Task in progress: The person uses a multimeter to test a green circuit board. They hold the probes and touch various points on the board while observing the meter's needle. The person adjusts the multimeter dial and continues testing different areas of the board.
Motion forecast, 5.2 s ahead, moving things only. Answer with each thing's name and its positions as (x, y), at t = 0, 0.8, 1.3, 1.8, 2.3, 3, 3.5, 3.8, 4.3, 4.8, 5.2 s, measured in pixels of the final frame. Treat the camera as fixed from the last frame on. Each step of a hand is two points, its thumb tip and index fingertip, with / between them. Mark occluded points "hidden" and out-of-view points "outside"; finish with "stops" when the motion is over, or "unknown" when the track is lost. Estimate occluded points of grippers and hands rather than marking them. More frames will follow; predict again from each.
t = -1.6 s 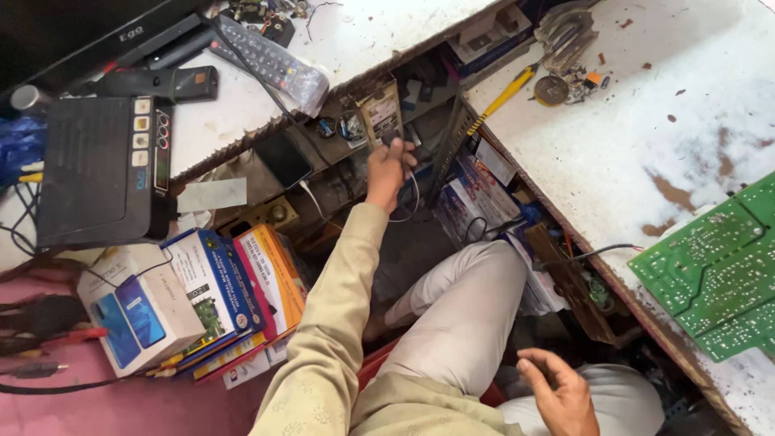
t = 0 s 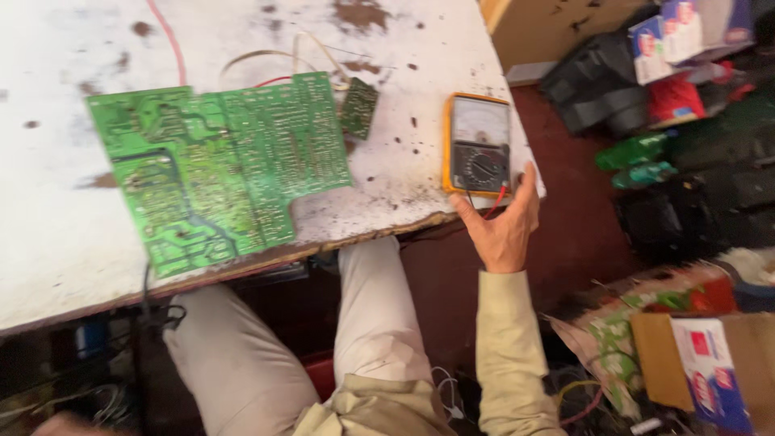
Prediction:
yellow and black analog multimeter: (478, 145) (399, 139) (374, 145) stops
black test probe with lead: hidden hidden hidden (391, 286) (405, 342) (458, 320) (42, 395) outside (7, 300) (66, 384) (7, 394)
red test probe with lead: hidden hidden hidden hidden hidden hidden hidden hidden (429, 322) (516, 294) (472, 272)
right hand: (458, 199)/(531, 169) (422, 203)/(446, 150) (394, 280)/(407, 280) (373, 298)/(389, 272) (400, 346)/(405, 344) (447, 325)/(461, 320) (400, 275)/(420, 270) (410, 266)/(427, 253) (407, 305)/(417, 307) (504, 269)/(500, 266) (454, 270)/(450, 252)

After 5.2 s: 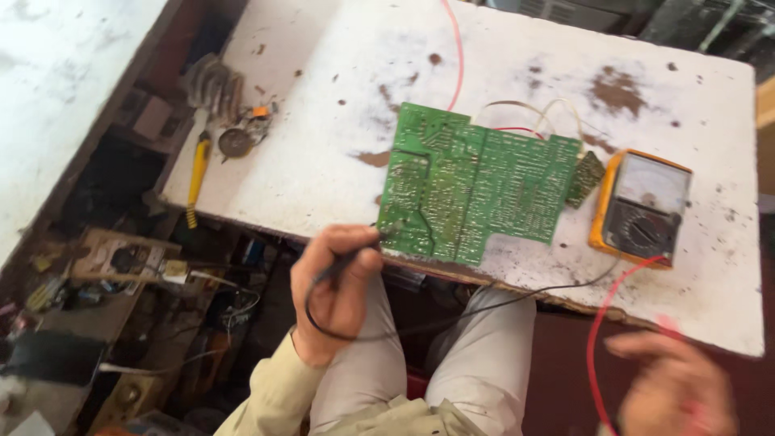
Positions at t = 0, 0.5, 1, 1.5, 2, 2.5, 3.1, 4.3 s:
yellow and black analog multimeter: (643, 208) (658, 209) (617, 262) (604, 247) (604, 247) (599, 249) (597, 248) (576, 242)
black test probe with lead: (351, 254) (313, 204) (278, 186) (308, 156) (307, 169) (302, 168) (306, 169) (367, 219)
red test probe with lead: (681, 369) (706, 259) (650, 300) (681, 312) (681, 323) (631, 270) (629, 300) (448, 252)
left hand: (369, 251)/(368, 238) (315, 199)/(322, 205) (280, 179)/(291, 186) (316, 142)/(312, 153) (314, 161)/(309, 167) (301, 160)/(305, 171) (308, 160)/(306, 173) (382, 212)/(371, 215)
right hand: (664, 357)/(657, 338) (636, 244)/(703, 234) (571, 283)/(647, 270) (685, 307)/(664, 288) (661, 303)/(661, 290) (594, 279)/(595, 268) (589, 288)/(603, 270) (452, 264)/(464, 259)

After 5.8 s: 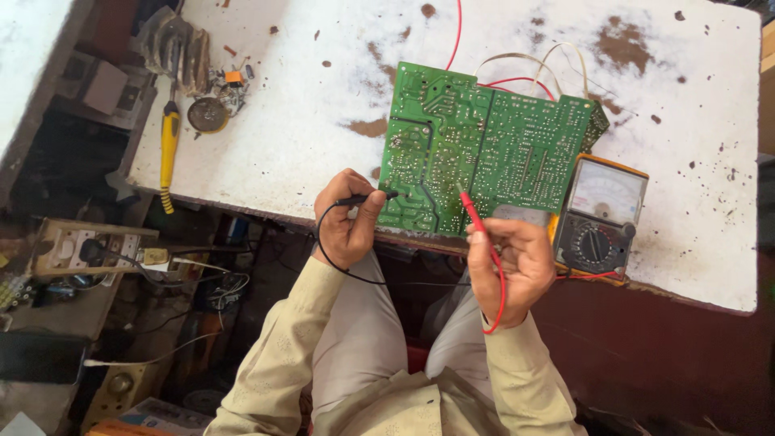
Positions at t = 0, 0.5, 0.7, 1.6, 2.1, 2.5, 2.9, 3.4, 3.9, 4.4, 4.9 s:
black test probe with lead: (366, 199) (367, 197) (367, 198) (365, 199) (359, 201) (360, 200) (357, 200) (331, 210) stops
red test probe with lead: (475, 218) (433, 222) (432, 221) (435, 215) (428, 211) (430, 209) (424, 208) (453, 230) (444, 238) (439, 237) (416, 238)
left hand: (381, 191)/(370, 199) (384, 191)/(372, 198) (384, 191)/(372, 198) (382, 191)/(368, 199) (374, 193)/(363, 200) (377, 192)/(364, 200) (371, 194)/(358, 202) (346, 198)/(331, 209) (343, 199)/(329, 209) (352, 199)/(341, 206) (351, 199)/(339, 207)
right hand: (476, 233)/(489, 227) (438, 233)/(448, 236) (439, 233)/(448, 236) (439, 225)/(452, 231) (433, 222)/(443, 224) (432, 219)/(443, 223) (428, 218)/(439, 224) (448, 252)/(457, 240) (443, 259)/(448, 245) (444, 249)/(450, 235) (417, 248)/(429, 241)

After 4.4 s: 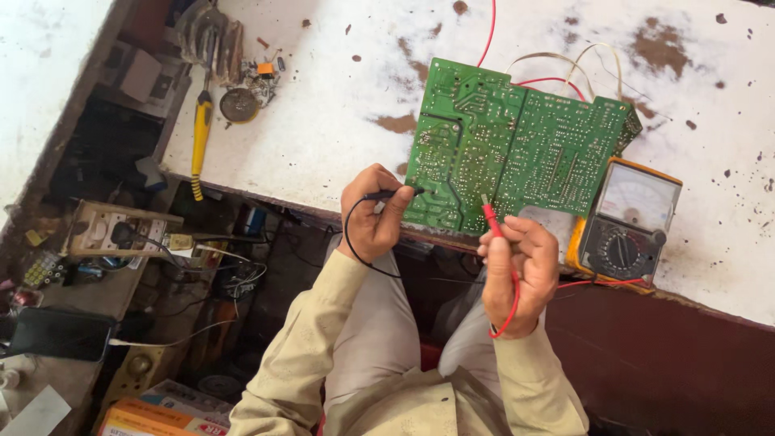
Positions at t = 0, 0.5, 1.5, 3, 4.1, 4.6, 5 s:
yellow and black analog multimeter: (627, 223) (627, 223) (627, 223) (627, 223) (640, 223) (639, 221) (646, 222)
black test probe with lead: (392, 194) (391, 194) (385, 133) (385, 115) (369, 117) (376, 109) (400, 110)
red test probe with lead: (495, 228) (472, 227) (498, 188) (507, 192) (667, 258) (663, 254) (633, 238)
left hand: (410, 187)/(398, 194) (409, 187)/(396, 195) (399, 131)/(388, 127) (402, 116)/(388, 122) (393, 108)/(373, 118) (393, 103)/(383, 104) (424, 105)/(412, 108)
right hand: (500, 240)/(506, 226) (472, 238)/(484, 231) (498, 193)/(507, 192) (500, 195)/(510, 193) (631, 249)/(645, 257) (630, 249)/(644, 244) (629, 244)/(640, 229)

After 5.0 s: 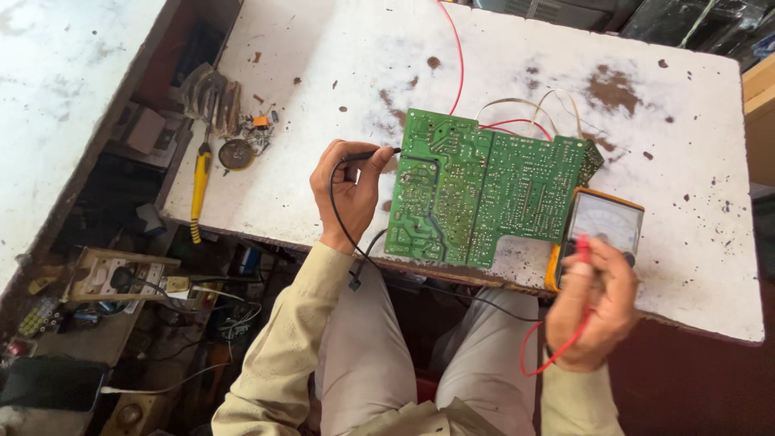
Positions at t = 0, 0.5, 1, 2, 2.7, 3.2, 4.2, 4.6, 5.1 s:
black test probe with lead: (368, 155) (371, 156) (369, 156) (366, 158) (379, 233) stops
red test probe with lead: (584, 260) (490, 222) (474, 213) (470, 221) (470, 250) (438, 246) (433, 237) (425, 233) (422, 231)
left hand: (388, 151)/(379, 153) (390, 152)/(381, 154) (390, 151)/(380, 154) (383, 150)/(372, 157) (394, 228)/(383, 228) stops
right hand: (580, 266)/(588, 251) (489, 231)/(500, 225) (474, 214)/(482, 218) (468, 225)/(478, 228) (472, 258)/(480, 260) (441, 252)/(445, 251) (438, 244)/(445, 242) (428, 236)/(432, 236) (427, 235)/(430, 232)

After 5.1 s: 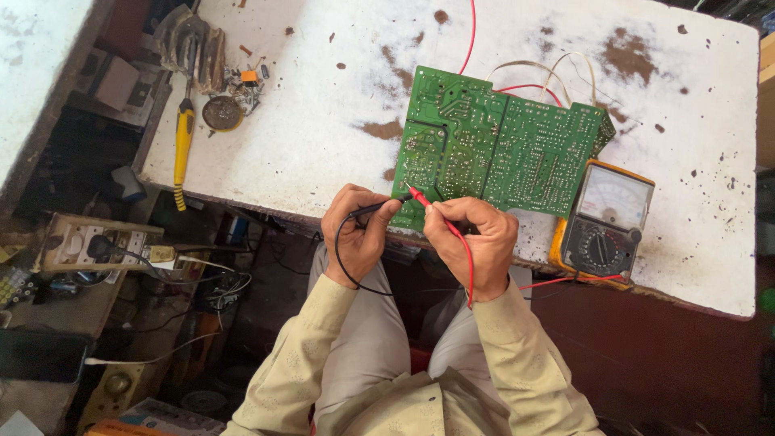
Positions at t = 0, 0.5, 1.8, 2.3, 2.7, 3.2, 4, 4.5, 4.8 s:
black test probe with lead: (380, 206) (364, 213) (344, 217) (326, 222) (327, 222) (329, 220) (330, 220) (331, 221) (339, 219)
left hand: (397, 202)/(385, 203) (384, 206)/(370, 208) (362, 207)/(350, 214) (340, 216)/(332, 222) (342, 214)/(334, 218) (345, 215)/(337, 216) (345, 214)/(338, 217) (348, 212)/(339, 218) (357, 209)/(350, 214)
right hand: (432, 210)/(436, 207) (422, 215)/(433, 215) (414, 215)/(428, 221) (410, 217)/(426, 228) (412, 217)/(428, 231) (411, 217)/(428, 231) (409, 219)/(426, 233) (408, 217)/(422, 232) (408, 219)/(419, 219)

